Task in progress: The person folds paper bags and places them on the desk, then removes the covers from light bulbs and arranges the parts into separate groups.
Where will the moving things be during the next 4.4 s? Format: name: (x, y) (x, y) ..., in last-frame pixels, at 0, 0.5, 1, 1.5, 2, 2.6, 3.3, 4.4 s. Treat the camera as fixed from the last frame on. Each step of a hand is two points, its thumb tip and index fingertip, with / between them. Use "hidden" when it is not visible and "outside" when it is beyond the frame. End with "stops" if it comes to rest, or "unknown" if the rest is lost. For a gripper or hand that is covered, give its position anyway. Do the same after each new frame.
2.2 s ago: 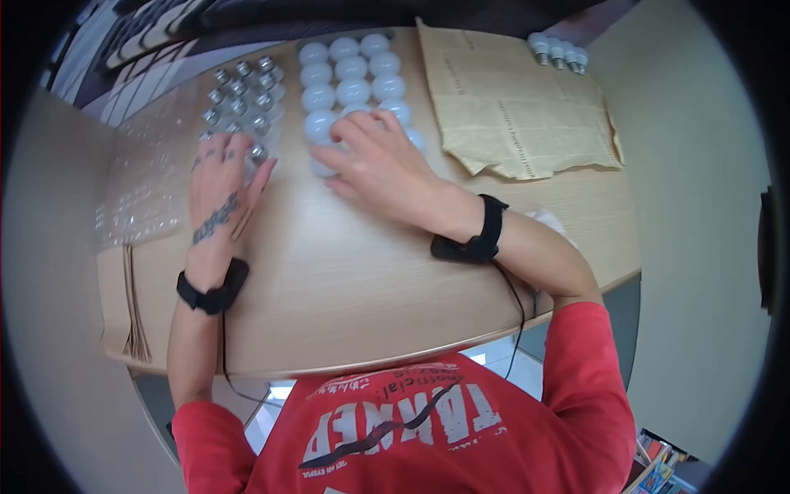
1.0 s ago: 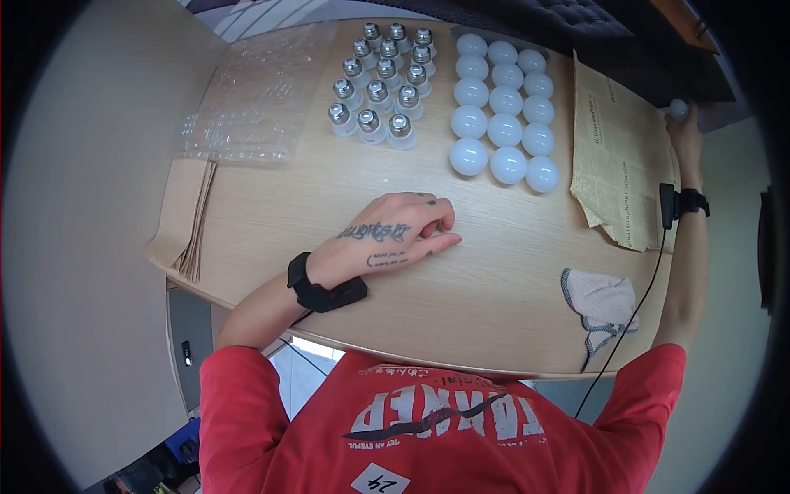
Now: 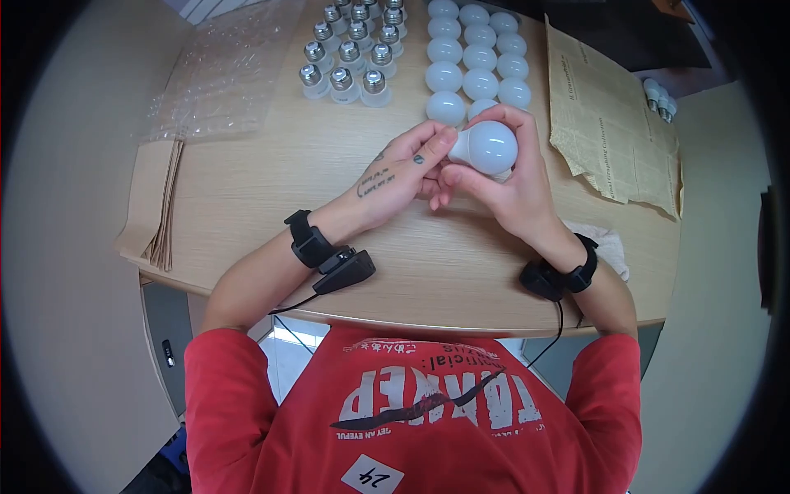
white bulb cover: (492, 147) (482, 165) (483, 163) (483, 160) (490, 154) (525, 166) (524, 159) (522, 160)
bulb base with metal screw: (454, 146) (438, 159) (450, 163) (440, 160) (328, 124) (301, 108) (302, 106) hidden
left hand: (446, 129)/(461, 147) (452, 137)/(447, 158) (446, 137)/(441, 160) (431, 126)/(437, 150) (343, 117)/(330, 114) (322, 111)/(299, 100) (328, 116)/(297, 99) (346, 110)/(332, 94)
right hand: (451, 166)/(488, 109) (444, 175)/(466, 141) (450, 169)/(466, 145) (460, 156)/(462, 143) (476, 166)/(487, 130) (524, 185)/(537, 146) stops

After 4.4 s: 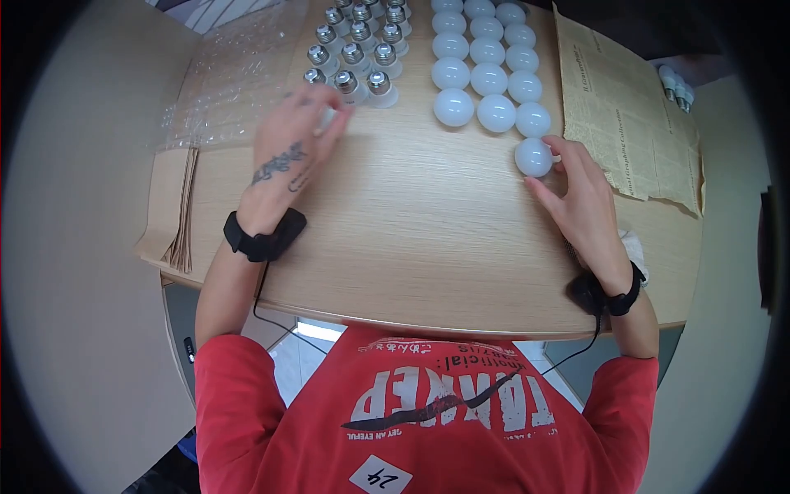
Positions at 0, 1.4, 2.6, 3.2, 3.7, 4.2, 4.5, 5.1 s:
white bulb cover: (665, 73) (670, 74) (614, 164) (471, 198) (467, 195) (465, 197) (469, 197) (471, 189)
bulb base with metal screw: (669, 90) (680, 86) (561, 148) (441, 188) (441, 184) (430, 184) (445, 192) (451, 192)
left hand: (350, 114)/(335, 98) (394, 155)/(394, 124) (447, 161)/(449, 153) (441, 154)/(460, 162) (443, 155)/(450, 167) (454, 164)/(453, 180) (450, 165)/(444, 185) (447, 164)/(443, 187)
right hand: (536, 182)/(548, 143) (668, 81)/(684, 79) (568, 159)/(604, 117) (446, 199)/(466, 155) (443, 202)/(464, 155) (442, 207)/(463, 164) (446, 208)/(461, 171) (450, 209)/(462, 173)

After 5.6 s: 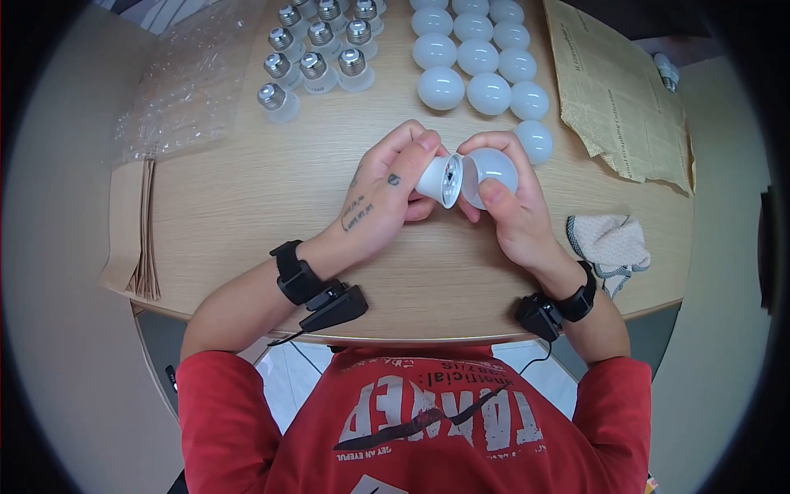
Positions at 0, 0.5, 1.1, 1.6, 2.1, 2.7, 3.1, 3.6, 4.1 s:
white bulb cover: (490, 175) (476, 173) (481, 145) (468, 144) (450, 144) (488, 141) (490, 141) (490, 131) (490, 131)
bulb base with metal screw: (439, 179) (341, 109) (315, 108) (307, 106) stops
left hand: (430, 134)/(440, 162) (371, 107)/(350, 99) (335, 117)/(315, 87) (325, 106)/(308, 82) (413, 179)/(438, 134) (458, 199)/(483, 137) (460, 196)/(484, 140) (462, 200)/(478, 160) (448, 188)/(456, 174)
right hand: (470, 182)/(461, 152) (465, 198)/(484, 134) (485, 174)/(501, 126) (482, 173)/(496, 130) (476, 181)/(476, 134) (536, 156)/(546, 141) (531, 156)/(546, 142) (538, 151)/(555, 142) (664, 70)/(673, 64)

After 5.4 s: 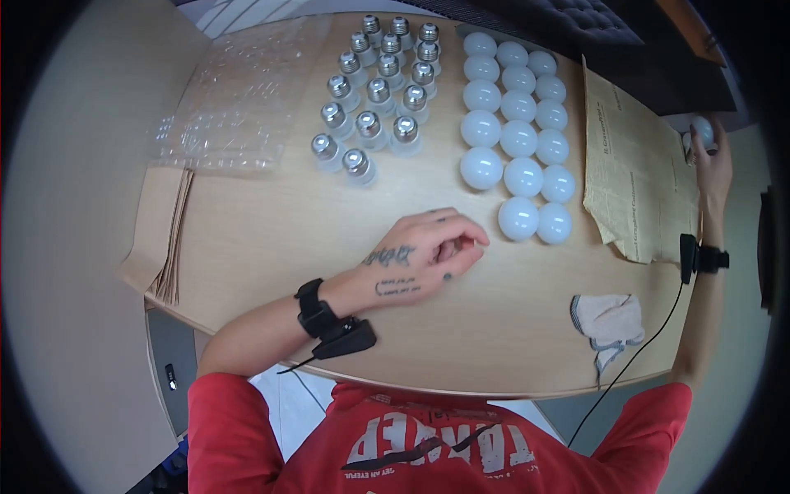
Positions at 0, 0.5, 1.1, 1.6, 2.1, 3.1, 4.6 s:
white bulb cover: (701, 131) (543, 271) (507, 280) (502, 273) (509, 273) (485, 260) (479, 212)
bulb base with metal screw: hidden (490, 291) (470, 277) (469, 271) (464, 264) (403, 172) (397, 166)
left hand: (473, 255)/(480, 244) (471, 235)/(490, 245) (471, 235)/(474, 262) (466, 233)/(469, 263) (467, 229)/(468, 250) (409, 184)/(401, 154) (470, 232)/(481, 196)
right hand: (695, 129)/(708, 116) (514, 289)/(553, 236) (470, 289)/(498, 246) (495, 276)/(492, 246) (505, 268)/(495, 245) (478, 286)/(502, 242) (540, 255)/(535, 228)

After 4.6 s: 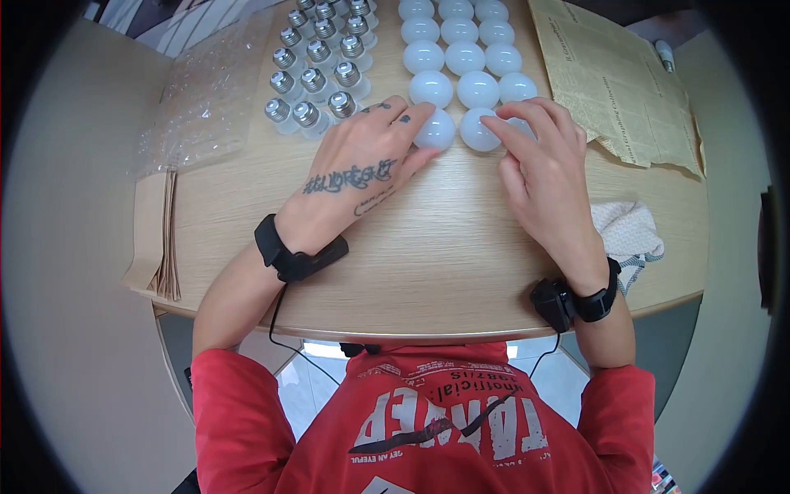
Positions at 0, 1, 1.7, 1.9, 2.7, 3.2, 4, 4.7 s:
white bulb cover: (662, 48) (662, 48) (667, 48) (665, 51) (621, 110) (459, 175) stops
bulb base with metal screw: (668, 63) hidden hidden hidden (565, 103) (407, 176) (417, 186) (418, 189)
left hand: (429, 151)/(428, 110) (406, 171)/(388, 171) (398, 167)/(388, 162) (401, 164)/(389, 159) (421, 180)/(424, 158) (384, 141)/(421, 161) (404, 155)/(408, 181) (404, 156)/(409, 185)
right hand: (509, 156)/(492, 126) (659, 51)/(655, 43) (654, 46)/(681, 51) (657, 51)/(678, 55) (570, 107)/(605, 68) (398, 207)/(437, 134) (412, 199)/(427, 159) (417, 193)/(428, 164)

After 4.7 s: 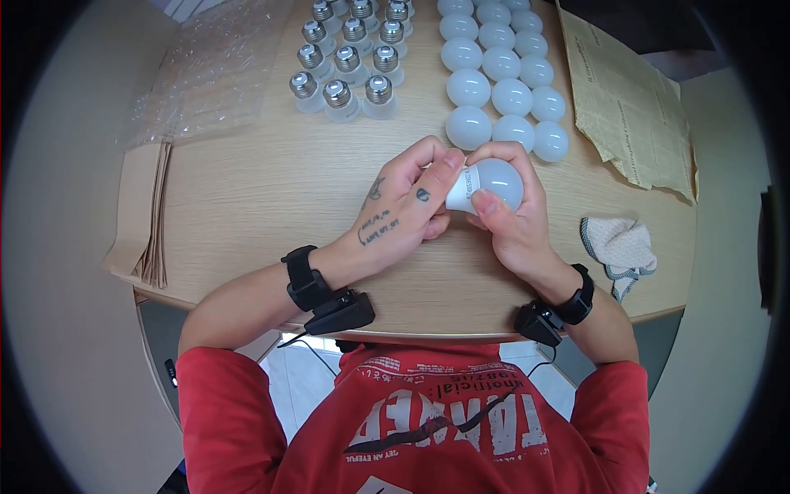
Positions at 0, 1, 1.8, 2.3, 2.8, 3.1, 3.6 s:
white bulb cover: (499, 185) (495, 190) (499, 185) (497, 176) (511, 166) (555, 162) (546, 197)
bulb base with metal screw: (462, 189) (450, 188) (453, 187) (442, 182) (309, 155) (295, 137) (294, 122)
left hand: (455, 154)/(451, 183) (462, 149)/(460, 185) (440, 143)/(446, 176) (436, 149)/(435, 173) (333, 150)/(313, 140) (318, 137)/(296, 125) (319, 132)/(281, 106)
right hand: (467, 194)/(472, 164) (457, 196)/(474, 163) (504, 162)/(474, 159) (500, 162)/(475, 148) (487, 189)/(522, 125) (542, 189)/(566, 137) (543, 221)/(563, 175)

